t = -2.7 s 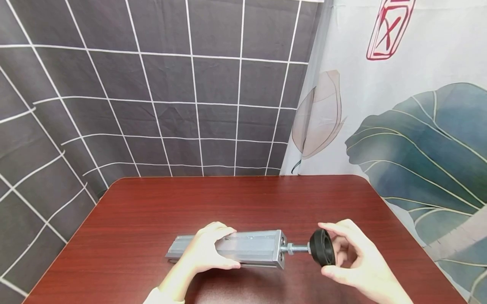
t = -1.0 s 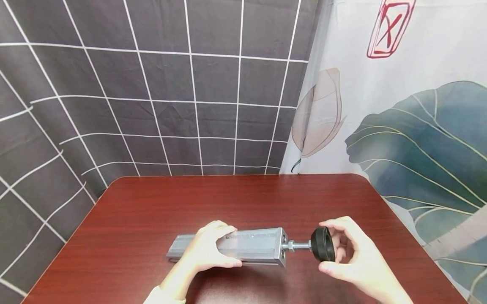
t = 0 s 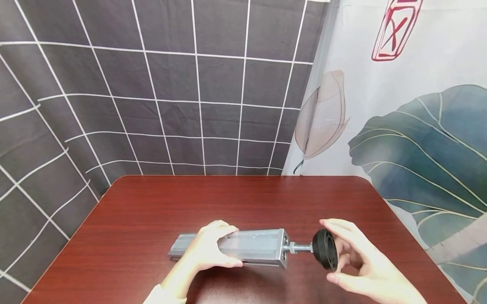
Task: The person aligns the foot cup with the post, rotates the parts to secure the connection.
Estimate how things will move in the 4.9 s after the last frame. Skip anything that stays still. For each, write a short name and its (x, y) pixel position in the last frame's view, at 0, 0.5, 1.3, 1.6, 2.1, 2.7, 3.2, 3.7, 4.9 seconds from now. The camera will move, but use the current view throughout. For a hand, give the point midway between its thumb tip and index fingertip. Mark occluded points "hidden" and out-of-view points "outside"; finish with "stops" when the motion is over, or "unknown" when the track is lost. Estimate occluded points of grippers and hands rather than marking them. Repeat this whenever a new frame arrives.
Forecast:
black foot cup with threaded stem: (322, 249) (323, 247) (323, 252) (321, 248) (322, 248) (322, 245) (320, 244) stops
right hand: (330, 249) (329, 248) (329, 250) (330, 248) (331, 248) (330, 246) (326, 244) (323, 239) (329, 246)

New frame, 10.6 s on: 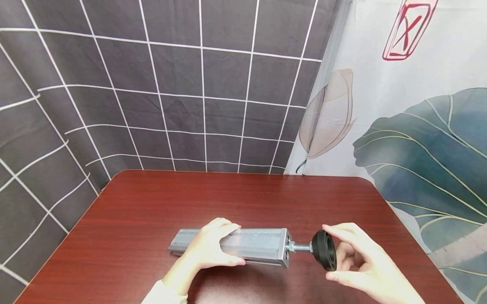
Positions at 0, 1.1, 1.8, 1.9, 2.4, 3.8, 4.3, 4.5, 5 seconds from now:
right hand: (330, 253) (327, 251) (329, 254) (328, 253) (331, 256) (328, 263) (326, 250) (331, 254) (327, 252)

